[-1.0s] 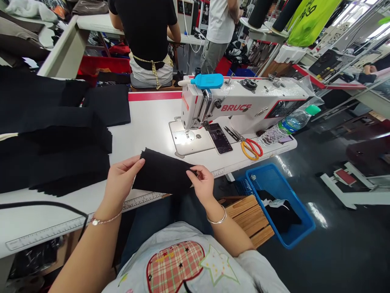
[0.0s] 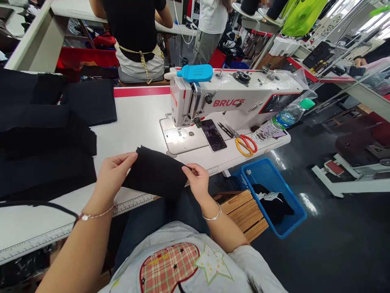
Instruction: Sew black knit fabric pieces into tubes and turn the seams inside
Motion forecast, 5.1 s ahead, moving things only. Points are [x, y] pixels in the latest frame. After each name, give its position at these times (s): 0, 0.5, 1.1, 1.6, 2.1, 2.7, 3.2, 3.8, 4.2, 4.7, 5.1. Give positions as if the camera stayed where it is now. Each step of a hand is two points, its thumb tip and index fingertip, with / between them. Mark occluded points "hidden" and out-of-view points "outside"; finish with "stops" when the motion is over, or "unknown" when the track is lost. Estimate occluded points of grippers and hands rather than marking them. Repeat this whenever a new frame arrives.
folded black knit fabric piece: [157, 173] [160, 169] [161, 170] [150, 183] [150, 184] [151, 167] [150, 169] [151, 169] [151, 164] stops
left hand: [137, 155]/[139, 155] [155, 147]/[154, 148] [156, 146]/[155, 149] [157, 152]/[155, 156] [158, 152]/[155, 156] [160, 140]/[159, 146] [158, 143]/[156, 147] [159, 145]/[158, 145] [155, 141]/[154, 141] stops
right hand: [183, 167]/[183, 168] [186, 167]/[183, 169] [184, 167]/[186, 171] [170, 189]/[176, 190] [170, 190]/[172, 188] [167, 179]/[165, 177] [159, 188]/[161, 176] [160, 188]/[162, 179] [174, 177]/[171, 170] [170, 180]/[165, 177] [172, 177]/[166, 177]

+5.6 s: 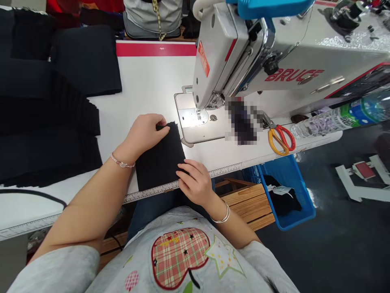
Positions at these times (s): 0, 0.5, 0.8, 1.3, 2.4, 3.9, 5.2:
left hand: [167, 129]/[165, 131] [171, 127]/[165, 131] [172, 127]/[167, 130] [171, 124]/[173, 119] [173, 123]/[175, 120] [168, 132]/[180, 128] [172, 130]/[171, 133]

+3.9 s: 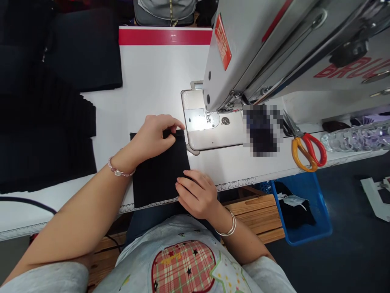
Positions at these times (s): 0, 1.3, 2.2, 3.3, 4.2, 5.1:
folded black knit fabric piece: [160, 168] [161, 172] [160, 169] [161, 168] [183, 160] [186, 160]
left hand: [170, 137]/[184, 132] [175, 135]/[173, 138] [178, 132]/[174, 137] [175, 129]/[179, 133] [201, 155]/[208, 140] [199, 156]/[206, 143]
right hand: [180, 189]/[176, 187] [183, 193]/[179, 189] [180, 189]/[174, 185] [179, 190]/[175, 186] [201, 185]/[197, 179] [202, 183]/[199, 179]

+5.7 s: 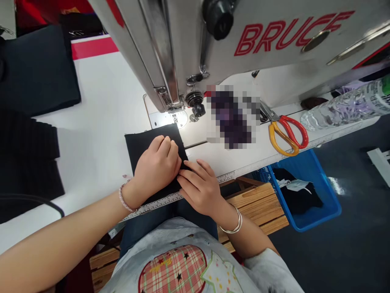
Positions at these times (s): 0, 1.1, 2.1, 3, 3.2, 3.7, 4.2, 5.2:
folded black knit fabric piece: [158, 163] [158, 158] [158, 156] [157, 156] [157, 156] [157, 155] [157, 153] [157, 152]
left hand: [177, 153]/[177, 148] [173, 145]/[175, 150] [174, 145]/[175, 150] [174, 145]/[173, 148] [174, 144]/[173, 148] [174, 145]/[173, 147] [172, 143]/[173, 147] [174, 160]/[181, 151]
right hand: [180, 183]/[176, 179] [183, 176]/[175, 173] [183, 175]/[174, 172] [182, 175]/[175, 172] [182, 175]/[175, 172] [182, 176]/[174, 172] [182, 174]/[174, 170] [187, 177]/[187, 177]

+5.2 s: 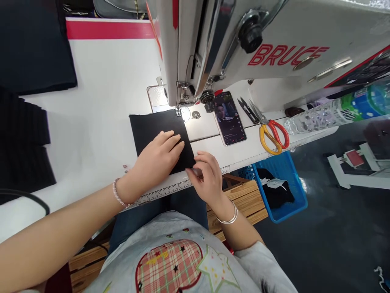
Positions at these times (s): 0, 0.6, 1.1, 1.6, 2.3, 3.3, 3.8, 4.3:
left hand: [178, 153]/[184, 145] [181, 174]/[184, 167] [182, 175]/[187, 169] [185, 173]/[190, 168] [187, 177]/[190, 169] [175, 148]/[188, 143] [172, 150]/[189, 141] [171, 149]/[190, 141]
right hand: [190, 169]/[190, 169] [189, 179]/[185, 172] [187, 181]/[185, 172] [186, 181]/[184, 172] [194, 178]/[192, 168] stops

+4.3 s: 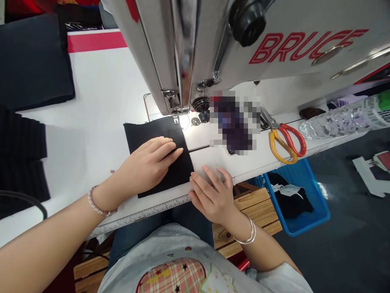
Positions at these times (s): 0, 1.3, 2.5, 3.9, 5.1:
folded black knit fabric piece: [160, 155] [151, 126] [147, 117] [141, 104] [135, 96]
left hand: [167, 161]/[187, 152] [160, 132]/[171, 125] [173, 148]/[179, 145] [167, 139]/[173, 139] [165, 128]/[164, 134]
right hand: [192, 191]/[189, 182] [178, 171]/[181, 150] [174, 162]/[177, 141] [171, 154]/[180, 133] [173, 151]/[180, 132]

